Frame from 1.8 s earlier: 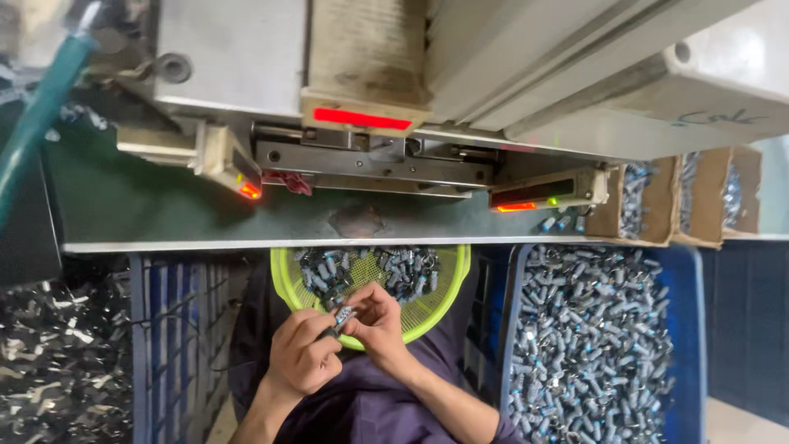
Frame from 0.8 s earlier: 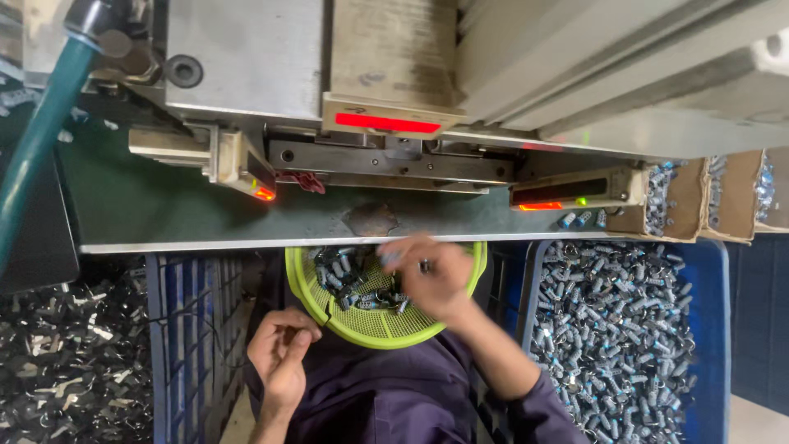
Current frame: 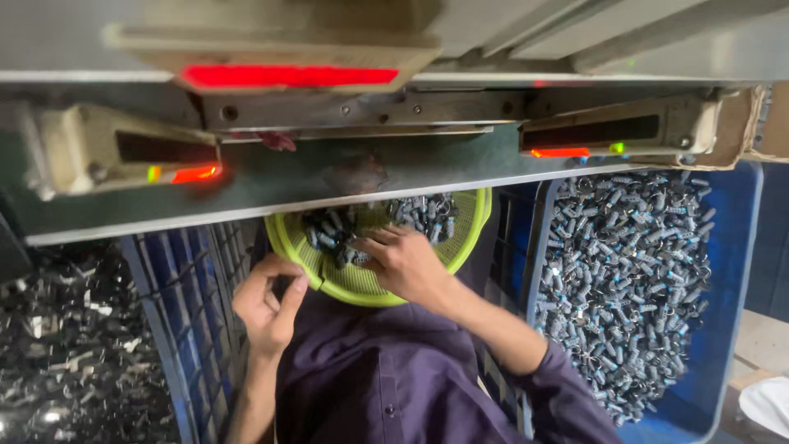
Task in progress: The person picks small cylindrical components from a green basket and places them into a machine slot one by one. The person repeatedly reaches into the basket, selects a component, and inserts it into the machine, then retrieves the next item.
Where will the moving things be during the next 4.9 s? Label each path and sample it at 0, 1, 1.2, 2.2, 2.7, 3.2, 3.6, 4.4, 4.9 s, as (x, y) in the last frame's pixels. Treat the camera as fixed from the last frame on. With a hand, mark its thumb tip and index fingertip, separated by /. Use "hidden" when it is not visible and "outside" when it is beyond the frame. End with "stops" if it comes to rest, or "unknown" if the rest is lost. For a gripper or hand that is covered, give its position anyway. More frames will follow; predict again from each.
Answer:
grey-blue cylindrical component: (359, 255) (376, 255) (346, 257) (373, 226) hidden hidden hidden hidden hidden
grey-blue cylindrical component: hidden (334, 268) (318, 267) (349, 243) (341, 259) (333, 278) (335, 255) (354, 98) hidden
left hand: (303, 274)/(299, 268) (348, 267)/(337, 253) (336, 261)/(336, 247) (325, 255)/(340, 265) (332, 248)/(335, 257) (341, 266)/(345, 257) (329, 261)/(336, 243) (357, 279)/(349, 244) (363, 256)/(364, 256)
right hand: (356, 264)/(346, 239) (370, 253)/(369, 242) (362, 269)/(367, 260) (394, 219)/(396, 233) (345, 122)/(339, 79) (341, 282)/(343, 270) (345, 268)/(352, 246) (374, 106)/(364, 83) (426, 185)/(410, 168)

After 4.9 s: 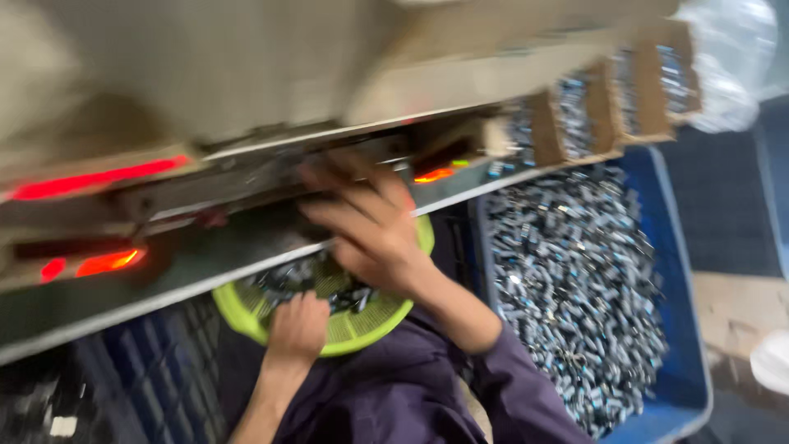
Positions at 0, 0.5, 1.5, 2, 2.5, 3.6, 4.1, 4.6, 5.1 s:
grey-blue cylindrical component: hidden (317, 301) (334, 262) (290, 138) hidden hidden hidden hidden hidden
left hand: (325, 304)/(327, 304) (291, 298)/(292, 294) (280, 378)/(263, 359) (270, 347)/(279, 349) (283, 327)/(263, 322) (300, 379)/(325, 354) (272, 359)/(275, 345) (289, 344)/(286, 340) (309, 320)/(296, 290)
right hand: (349, 223)/(325, 211) (334, 308)/(333, 290) (333, 266)/(350, 256) (312, 124)/(288, 122) (315, 314)/(311, 308) (316, 139)/(299, 134) (324, 294)/(301, 297) (304, 279)/(311, 267) (315, 295)/(316, 294)

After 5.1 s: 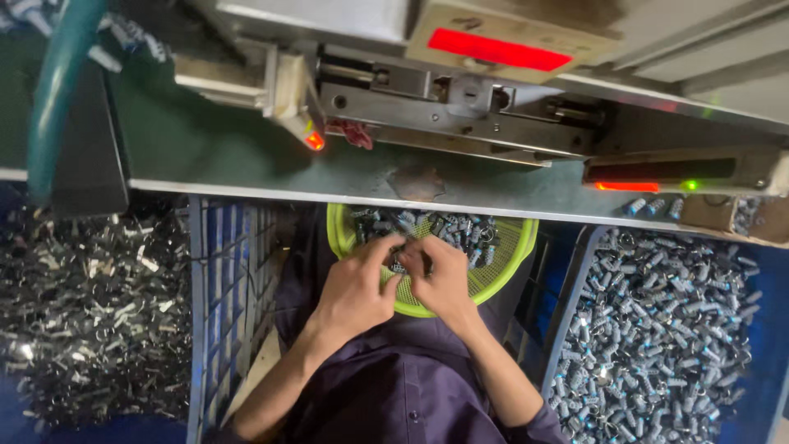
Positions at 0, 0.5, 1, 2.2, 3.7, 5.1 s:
grey-blue cylindrical component: (397, 257) (415, 265) (411, 272) (417, 268) (472, 100) hidden
left hand: (395, 274)/(396, 242) (408, 274)/(412, 251) (401, 278)/(417, 257) (378, 288)/(401, 271) (357, 409)/outside (393, 267)/(399, 257)
right hand: (404, 253)/(406, 253) (425, 281)/(434, 257) (423, 267)/(422, 262) (411, 279)/(431, 266) (491, 94)/(480, 95) (419, 262)/(425, 249)

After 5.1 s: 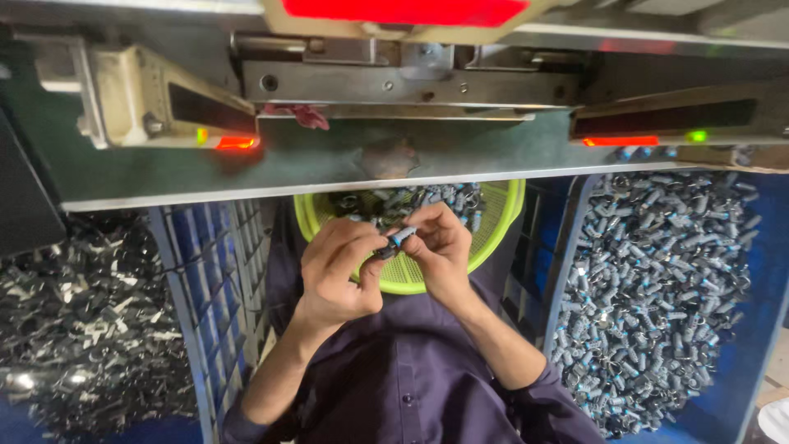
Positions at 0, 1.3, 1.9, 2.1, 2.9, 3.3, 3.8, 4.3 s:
grey-blue cylindrical component: hidden hidden (408, 229) (428, 215) (428, 56) hidden hidden hidden
grey-blue cylindrical component: hidden hidden hidden hidden hidden (392, 256) (396, 251) (449, 190)
left hand: (374, 250)/(378, 240) (346, 247)/(358, 246) (384, 261)/(381, 252) (218, 443)/(227, 430) (413, 216)/(413, 213) (394, 273)/(409, 263) (395, 266)/(385, 246) (380, 250)/(372, 231)
right hand: (403, 238)/(409, 223) (414, 244)/(416, 204) (410, 222)/(438, 193) (428, 209)/(446, 204) (463, 155)/(457, 155) (424, 252)/(404, 241) (395, 252)/(410, 237) (450, 188)/(479, 178)

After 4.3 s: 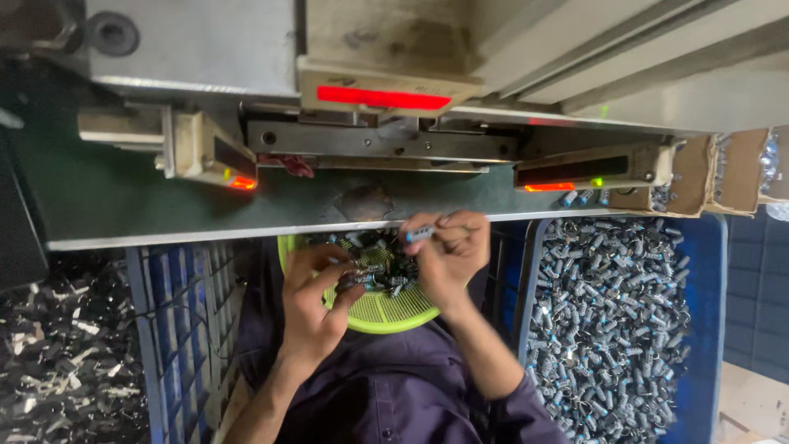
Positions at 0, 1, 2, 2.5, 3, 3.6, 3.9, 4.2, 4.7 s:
grey-blue cylindrical component: (360, 280) (356, 293) (410, 110) (400, 121) (400, 121) hidden hidden hidden hidden
grey-blue cylindrical component: hidden hidden hidden hidden (409, 278) (439, 217) (409, 113) (402, 117) (402, 117)
left hand: (356, 289)/(350, 271) (354, 292)/(338, 284) (350, 293)/(350, 281) (372, 240)/(376, 235) (399, 283)/(396, 270) (353, 292)/(361, 279) (335, 301)/(353, 308) (314, 293)/(338, 303) (355, 287)/(351, 272)
right hand: (420, 232)/(444, 222) (358, 284)/(366, 270) (423, 117)/(425, 115) (433, 198)/(423, 189) (408, 278)/(422, 270) (436, 217)/(464, 207) (425, 104)/(427, 104) (439, 189)/(435, 191) (375, 280)/(388, 264)

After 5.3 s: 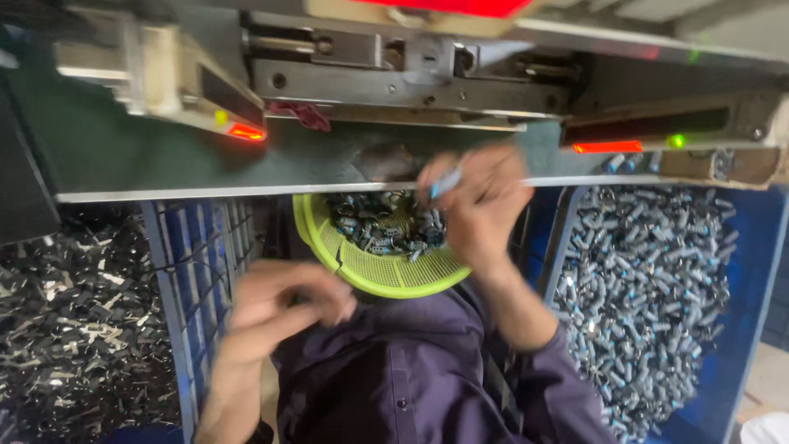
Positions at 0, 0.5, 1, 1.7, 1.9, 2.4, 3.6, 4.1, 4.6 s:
grey-blue cylindrical component: (445, 184) (418, 56) (414, 60) hidden hidden hidden hidden hidden hidden
grey-blue cylindrical component: hidden hidden (404, 250) (412, 241) (425, 223) (442, 44) (431, 58) hidden hidden
grey-blue cylindrical component: hidden hidden hidden hidden hidden hidden (396, 231) (450, 70) (435, 54)
black scrap strip: hidden hidden hidden (380, 260) (369, 271) hidden hidden hidden hidden
left hand: (332, 315)/(338, 301) (384, 234)/(381, 216) (377, 273)/(402, 256) (394, 261)/(385, 253) (369, 270)/(366, 263) (321, 280)/(349, 281) (365, 291)/(364, 282) (366, 254)/(362, 244) (386, 217)/(383, 217)
right hand: (435, 180)/(465, 194) (446, 60)/(435, 50) (401, 247)/(400, 232) (406, 237)/(428, 224) (419, 230)/(439, 208) (456, 44)/(458, 39) (390, 231)/(409, 217) (469, 73)/(466, 68) (466, 109)/(452, 90)

